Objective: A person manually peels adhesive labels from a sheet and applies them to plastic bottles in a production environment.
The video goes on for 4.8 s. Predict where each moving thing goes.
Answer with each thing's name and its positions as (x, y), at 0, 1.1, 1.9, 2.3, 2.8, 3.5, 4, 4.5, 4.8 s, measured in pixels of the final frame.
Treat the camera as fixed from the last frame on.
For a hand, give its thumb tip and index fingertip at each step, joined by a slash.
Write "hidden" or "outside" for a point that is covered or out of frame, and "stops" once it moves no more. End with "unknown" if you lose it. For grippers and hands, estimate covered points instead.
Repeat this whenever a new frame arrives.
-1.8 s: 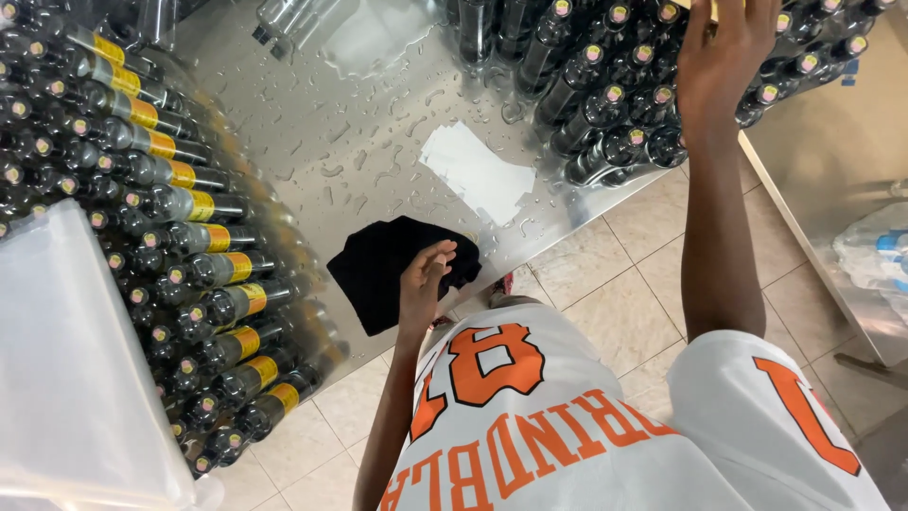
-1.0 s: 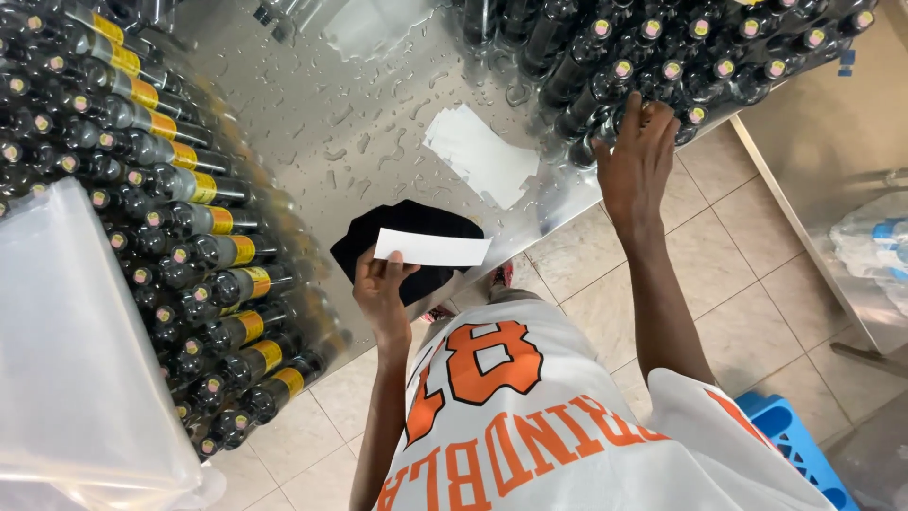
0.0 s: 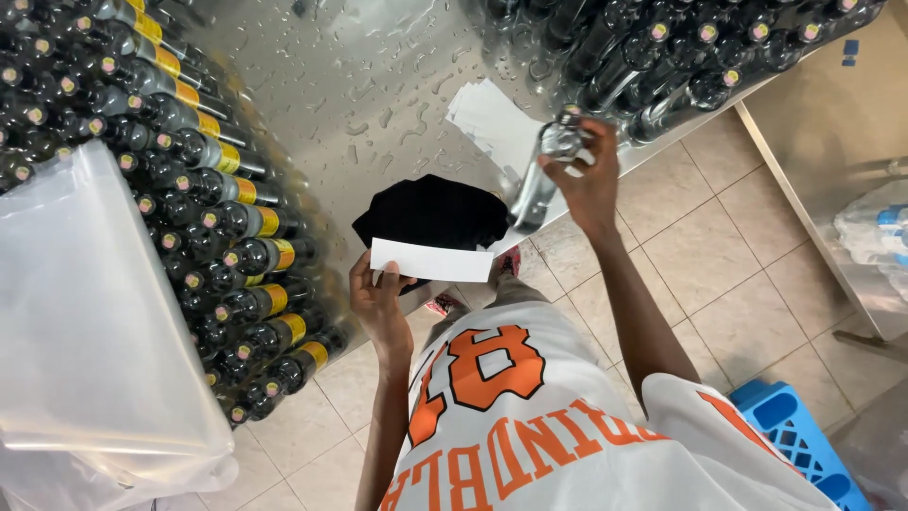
clear plastic bottle with black cap: (543, 176) (406, 211) (401, 210) (415, 215) stops
yellow adhesive label: (431, 261) (403, 285) (408, 270) (430, 220) (479, 199) (445, 185) (481, 192) (502, 200) (514, 196)
white label backing strip: hidden hidden hidden hidden hidden hidden hidden (489, 191) (511, 187)
left hand: (389, 266)/(372, 251) (364, 300)/(346, 286) (365, 277)/(356, 263) (401, 228)/(394, 218) (465, 195)/(468, 188) (396, 179)/(393, 170) (454, 195)/(438, 174) (483, 193)/(491, 167) (497, 169)/(514, 159)
right hand: (536, 161)/(580, 125) (413, 245)/(421, 196) (411, 235)/(416, 196) (475, 161)/(475, 144) (471, 207)/(469, 177) (498, 212)/(496, 204) (503, 186)/(503, 184) (492, 202)/(487, 189) (510, 189)/(503, 180)

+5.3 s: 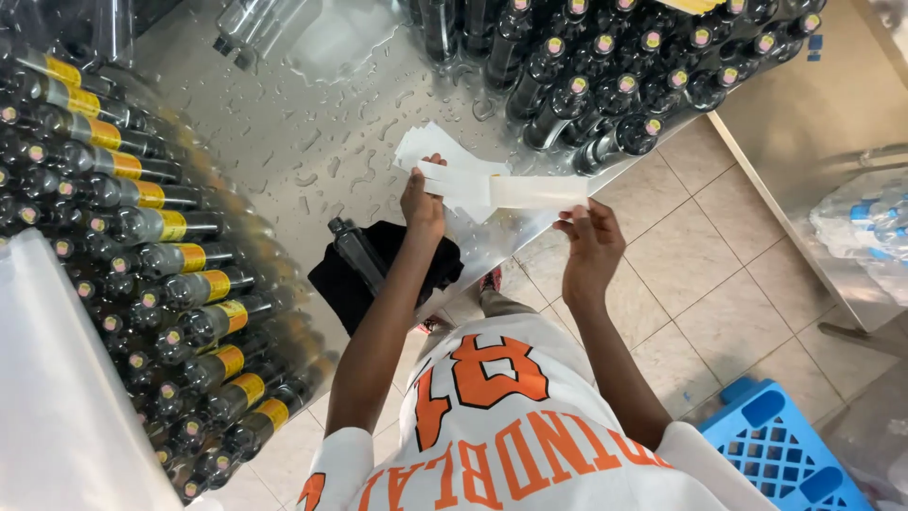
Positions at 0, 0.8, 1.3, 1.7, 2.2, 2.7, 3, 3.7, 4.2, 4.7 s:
yellow adhesive label: (539, 192) (459, 209) (384, 255) (382, 279) (373, 272) (372, 266) (371, 267) (371, 266) (373, 266) (361, 265)
white label backing strip: (454, 182) (435, 174) hidden hidden hidden hidden hidden hidden hidden hidden
left hand: (413, 169)/(426, 158) (448, 247)/(438, 214) (376, 274)/(361, 259) (362, 292)/(362, 286) (355, 282)/(355, 287) (354, 274)/(354, 280) (352, 274)/(353, 279) (351, 274)/(352, 281) (358, 272)/(357, 280) (342, 274)/(340, 274)
right hand: (577, 211)/(577, 199) (454, 232)/(453, 220) (395, 291)/(383, 277) (398, 278)/(398, 277) (379, 266)/(391, 260) (375, 261)/(389, 251) (374, 261)/(388, 250) (373, 259)/(387, 255) (375, 264)/(387, 258) (380, 298)/(383, 273)

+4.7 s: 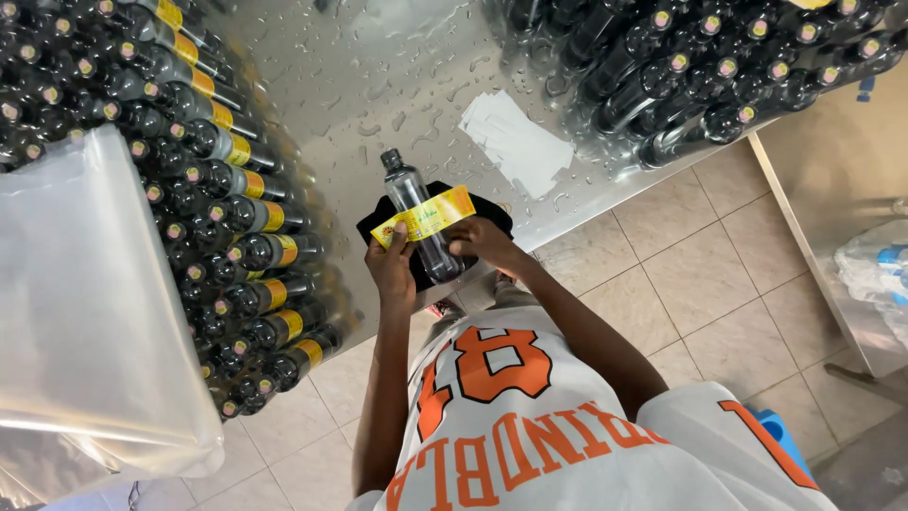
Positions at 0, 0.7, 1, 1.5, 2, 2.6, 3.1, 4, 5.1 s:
clear plastic bottle with black cap: (420, 216) (454, 208) (432, 224) (421, 219) (433, 217) (437, 203) (434, 203) (434, 196) (396, 208)
yellow adhesive label: (423, 217) (460, 229) (448, 247) (443, 244) (449, 223) (451, 218) (448, 227) (449, 211) (411, 225)
left hand: (405, 221)/(400, 224) (434, 224)/(429, 219) (404, 225)/(410, 208) (391, 227)/(400, 208) (437, 232)/(423, 203) (460, 236)/(438, 204) (472, 237)/(428, 202) (471, 228)/(437, 194) (443, 240)/(394, 208)
right hand: (439, 251)/(440, 230) (449, 266)/(452, 241) (418, 275)/(437, 221) (430, 291)/(429, 248) (449, 268)/(441, 228) (447, 252)/(448, 220) (450, 264)/(451, 210) (458, 254)/(470, 194) (410, 262)/(418, 207)

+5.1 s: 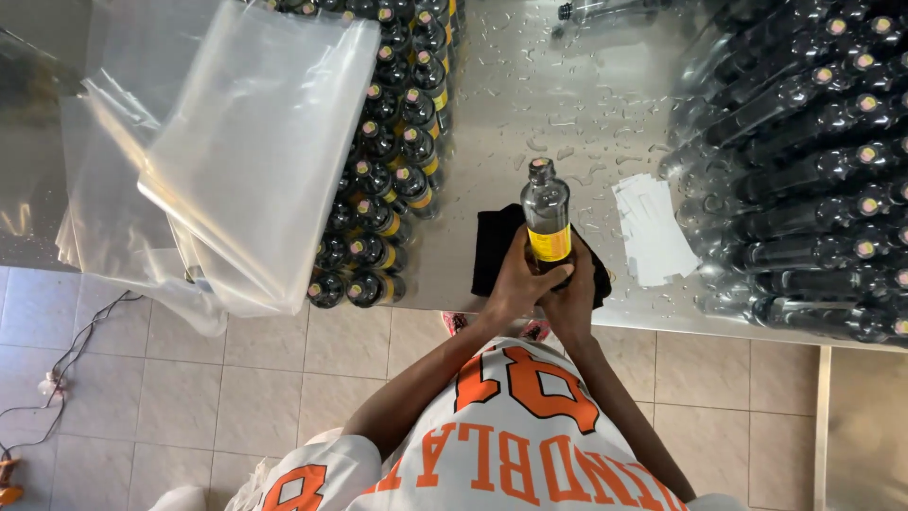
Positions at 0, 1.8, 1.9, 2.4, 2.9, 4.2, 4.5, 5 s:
clear plastic bottle with black cap: hidden (723, 130) (720, 134) (695, 185) (531, 256) (527, 255) (527, 254) (534, 257)
left hand: (574, 270)/(542, 221) (488, 286)/(487, 272) (491, 285)/(491, 271) (498, 281)/(502, 270) (493, 283)/(497, 264) (503, 276)/(506, 251) (506, 271)/(511, 248) (536, 266)/(545, 248)
right hand: (525, 271)/(566, 232) (729, 96)/(801, 75) (726, 114)/(803, 86) (698, 177)/(763, 161) (523, 230)/(550, 224) (588, 242)/(596, 227) (716, 255)/(718, 241) unknown

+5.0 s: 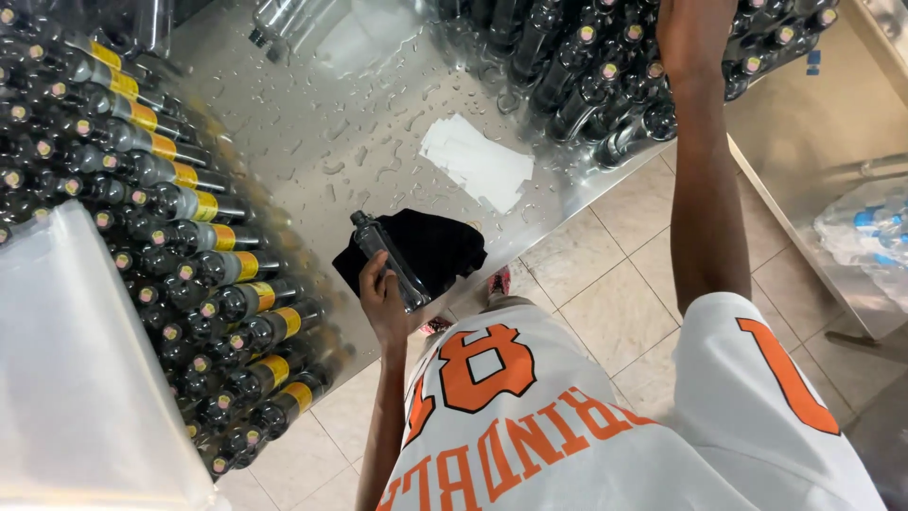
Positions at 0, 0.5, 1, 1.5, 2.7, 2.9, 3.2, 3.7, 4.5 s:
yellow adhesive label: hidden hidden (452, 226) (453, 253) (454, 238) (461, 238) (480, 242) (556, 172) (515, 186)
white label backing strip: hidden hidden hidden hidden hidden hidden (471, 247) (464, 157) (492, 129)
left hand: (388, 274)/(385, 254) (392, 271)/(389, 251) (420, 237)/(410, 218) (432, 254)/(428, 242) (419, 251)/(409, 229) (446, 254)/(448, 230) (456, 230)/(470, 212) (418, 138)/(430, 131) (519, 220)/(515, 185)

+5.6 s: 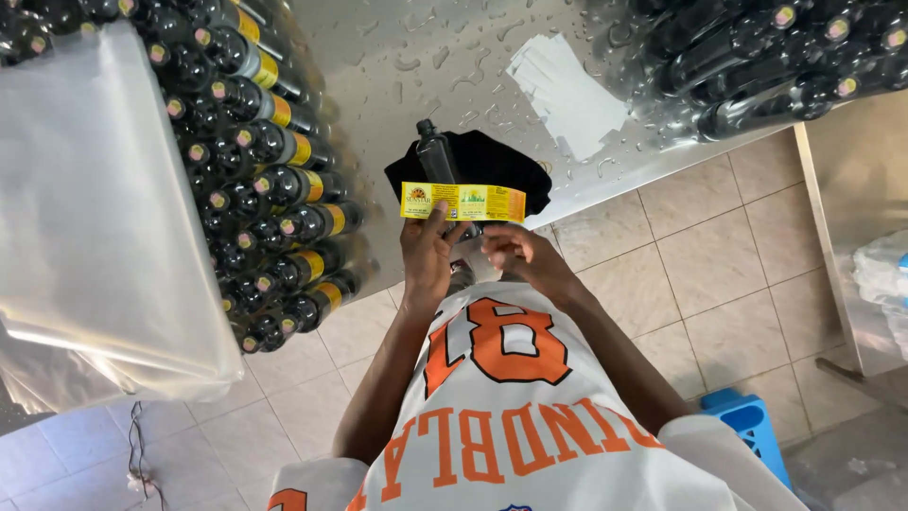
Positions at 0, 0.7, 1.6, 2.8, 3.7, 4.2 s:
clear plastic bottle with black cap: (443, 176) (443, 176) (443, 176) (443, 176) (467, 171) (482, 163)
yellow adhesive label: (463, 202) (453, 185) (449, 180) (448, 181) (471, 172) (487, 173)
left hand: (442, 204)/(436, 198) (433, 187)/(428, 194) (429, 183)/(426, 191) (428, 184)/(424, 191) (446, 169)/(441, 170) (429, 179)/(390, 161)
right hand: (493, 256)/(484, 237) (466, 171)/(472, 175) (462, 162)/(468, 166) (460, 164)/(467, 169) (471, 220)/(460, 182) (466, 221)/(480, 194)

